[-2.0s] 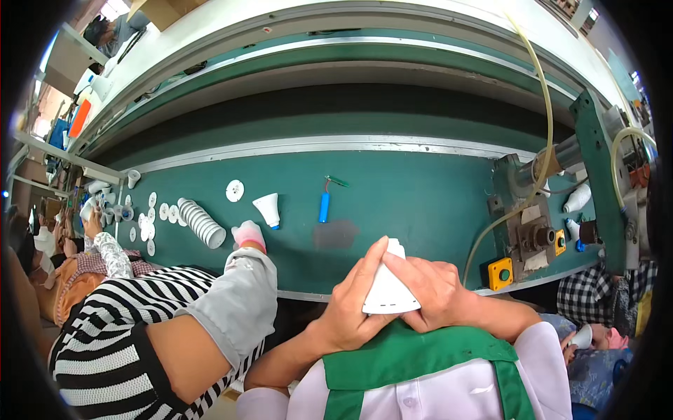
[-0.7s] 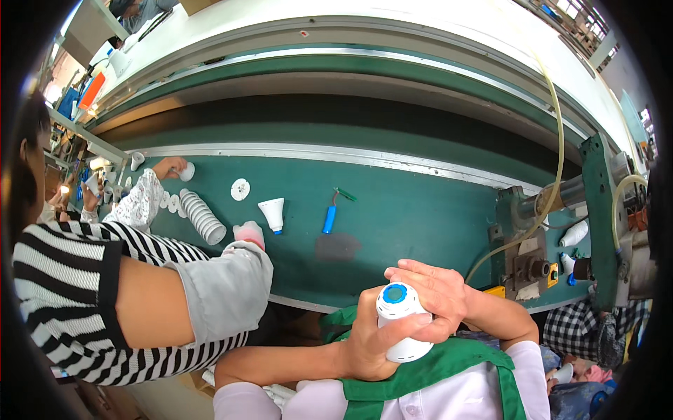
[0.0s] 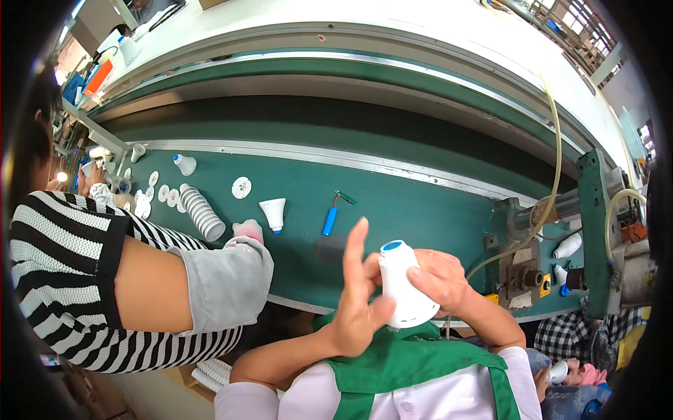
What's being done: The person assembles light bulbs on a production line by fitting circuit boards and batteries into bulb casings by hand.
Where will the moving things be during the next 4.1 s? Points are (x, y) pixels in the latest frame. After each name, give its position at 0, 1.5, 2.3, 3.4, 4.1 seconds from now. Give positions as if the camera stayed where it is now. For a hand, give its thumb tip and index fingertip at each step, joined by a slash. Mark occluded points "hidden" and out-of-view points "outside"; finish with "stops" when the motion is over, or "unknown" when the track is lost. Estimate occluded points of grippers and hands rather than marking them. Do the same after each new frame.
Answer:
white bulb casing: (405, 286) (407, 314) (414, 315) (396, 256) (396, 262)
blue battery with wired green circuit board: (392, 247) (392, 279) (401, 285) (373, 285) (377, 296)
left hand: (386, 295)/(375, 227) (414, 306)/(416, 272) (424, 314)/(414, 279) (368, 254)/(394, 267) (380, 262)/(392, 273)
right hand: (397, 296)/(404, 270) (399, 316)/(416, 303) (402, 328)/(419, 312) (408, 260)/(415, 250) (406, 250)/(406, 256)

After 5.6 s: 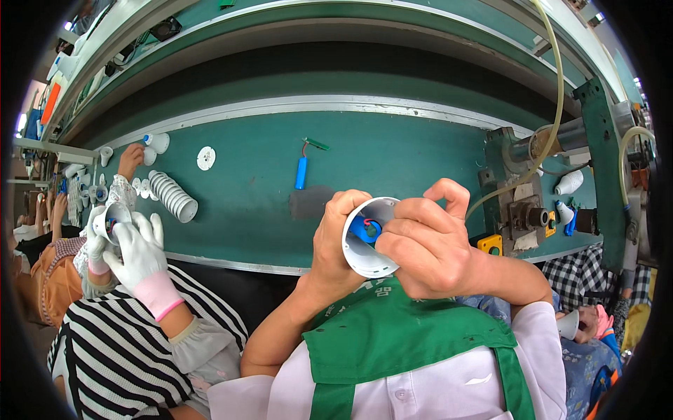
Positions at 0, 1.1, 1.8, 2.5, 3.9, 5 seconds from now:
white bulb casing: (371, 237) (374, 245) (388, 226) (395, 240) (392, 243) (376, 223)
blue battery with wired green circuit board: (365, 229) (370, 238) (356, 263) hidden hidden (339, 206)
left hand: (397, 242)/(366, 199) (384, 236)/(370, 207) (365, 222)/(378, 190) (395, 266)/(385, 214) (393, 264)/(384, 221) (350, 227)/(329, 203)
right hand: (398, 252)/(394, 242) (410, 250)/(396, 248) (413, 213)/(419, 214) (407, 235)/(396, 244) (400, 242)/(387, 241) (384, 252)/(382, 229)

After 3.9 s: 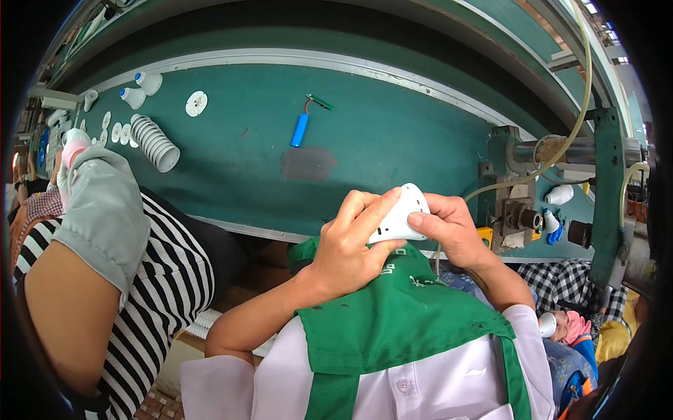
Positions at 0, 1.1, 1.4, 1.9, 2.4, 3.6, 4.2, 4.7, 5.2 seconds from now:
white bulb casing: (401, 216) (389, 191) (370, 187) (372, 173) (383, 176) (354, 188) (361, 197) (351, 203) (354, 196)
blue battery with wired green circuit board: hidden (350, 167) (337, 166) (374, 170) (385, 173) (357, 202) hidden hidden hidden
left hand: (397, 239)/(398, 191) (362, 192)/(340, 162) (348, 177)/(340, 160) (316, 180)/(325, 180) (312, 173)/(318, 173) (353, 204)/(355, 183) (360, 204)/(351, 190) (361, 205)/(362, 196) (368, 207)/(369, 201)
right hand: (411, 215)/(394, 213) (393, 224)/(392, 200) (386, 231)/(400, 203) (369, 182)/(376, 141) (379, 184)/(386, 149) (361, 208)/(369, 180) (366, 203)/(360, 189) (344, 181)/(347, 167) (352, 182)/(345, 178)

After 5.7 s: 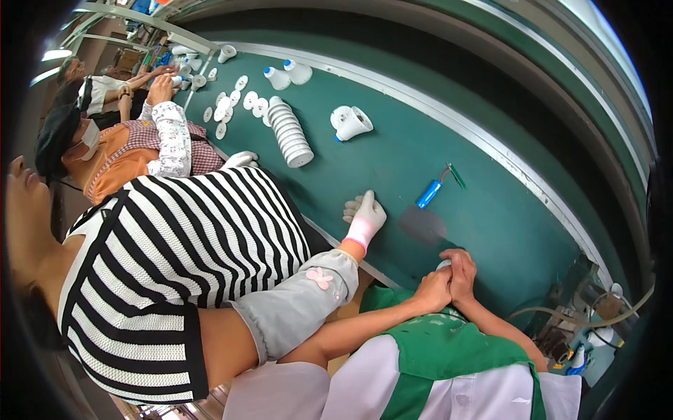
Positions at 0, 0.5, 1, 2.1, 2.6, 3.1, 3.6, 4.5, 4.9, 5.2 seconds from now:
white bulb casing: (445, 267) (455, 277) (475, 302) (447, 331) (439, 326) (435, 327) (440, 322) (432, 302) (428, 304) (435, 308)
blue battery with wired green circuit board: hidden hidden hidden (449, 332) (436, 327) (435, 338) (454, 341) (463, 339) (443, 324) (457, 326)
left hand: (456, 279)/(456, 275) (444, 285)/(459, 276) (444, 307)/(463, 297) (425, 320)/(452, 313) (442, 345)/(460, 314) (435, 344)/(450, 318) (442, 343)/(462, 303) (443, 296)/(451, 282) (445, 294)/(443, 285) (454, 300)/(454, 291)
right hand: (457, 253)/(444, 257) (473, 254)/(466, 252) (480, 312)/(478, 292) (450, 340)/(462, 338) (441, 342)/(447, 334) (441, 342)/(445, 334) (455, 351)/(465, 347) (464, 344)/(469, 336) (453, 345)/(456, 334) (449, 333)/(456, 320)

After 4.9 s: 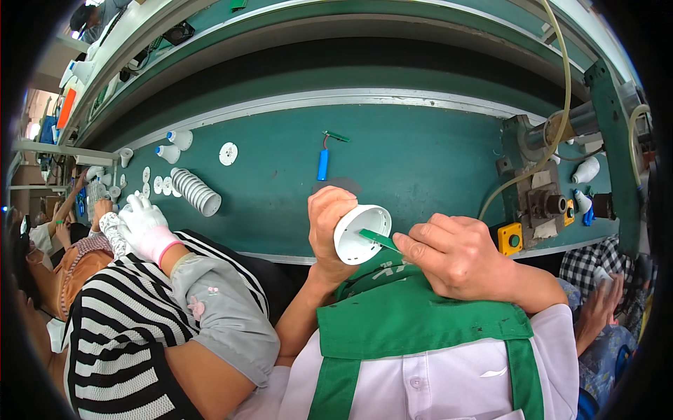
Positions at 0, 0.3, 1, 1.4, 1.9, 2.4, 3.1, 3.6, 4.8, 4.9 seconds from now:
white bulb casing: (361, 234) (368, 232) (371, 229) (370, 226) (373, 222) (381, 197) (375, 191) (355, 195) (333, 219) (333, 216)
blue battery with wired green circuit board: (389, 243) (402, 233) (405, 226) hidden hidden hidden (419, 209) (414, 206) (387, 181) (384, 180)
left hand: (376, 220)/(353, 203) (386, 217)/(365, 200) (385, 213)/(364, 197) (383, 210)/(365, 195) (385, 210)/(366, 193) (388, 204)/(366, 174) (357, 210)/(357, 198) (326, 216)/(342, 200) (323, 224)/(334, 199) (322, 222)/(333, 197)
right hand: (419, 257)/(408, 241) (403, 247)/(392, 225) (408, 254)/(391, 229) (404, 255)/(384, 228) (398, 251)/(400, 246) (396, 239)/(391, 215) (397, 218)/(398, 206) (413, 219)/(406, 192) (392, 181)/(374, 146) (388, 179)/(373, 147)

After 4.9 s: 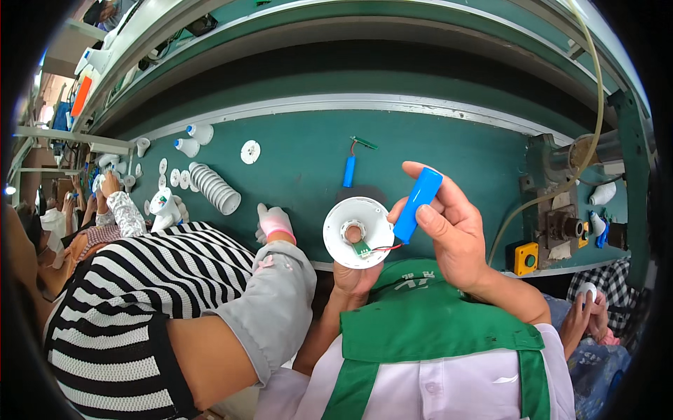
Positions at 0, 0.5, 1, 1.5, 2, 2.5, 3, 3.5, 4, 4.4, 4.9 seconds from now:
white bulb casing: (357, 232) (355, 235) (349, 234) (353, 229) (350, 231) (348, 227) (348, 226) (351, 233) (369, 249) (373, 256) (378, 267)
blue battery with wired green circuit board: (417, 205) (407, 210) (392, 211) (381, 200) (368, 211) (356, 217) (345, 219) (348, 227) (364, 242) (368, 248) (375, 258)
left hand: (347, 238)/(358, 212) (341, 241)/(351, 214) (334, 242)/(343, 217) (340, 231)/(349, 209) (336, 232)/(346, 209) (332, 238)/(334, 223) (334, 236)/(337, 225) (323, 231)/(337, 215) (344, 245)/(352, 230) (337, 250)/(363, 235) (347, 253)/(369, 240)
right hand: (424, 206)/(406, 167) (409, 221)/(404, 165) (390, 228)/(391, 170) (383, 229)/(389, 171) (383, 237)/(382, 209) (374, 239)/(369, 218) (373, 247)/(361, 227) (382, 246)/(373, 216) (405, 257)/(385, 247) (407, 272)/(391, 253) (409, 281)/(397, 266)

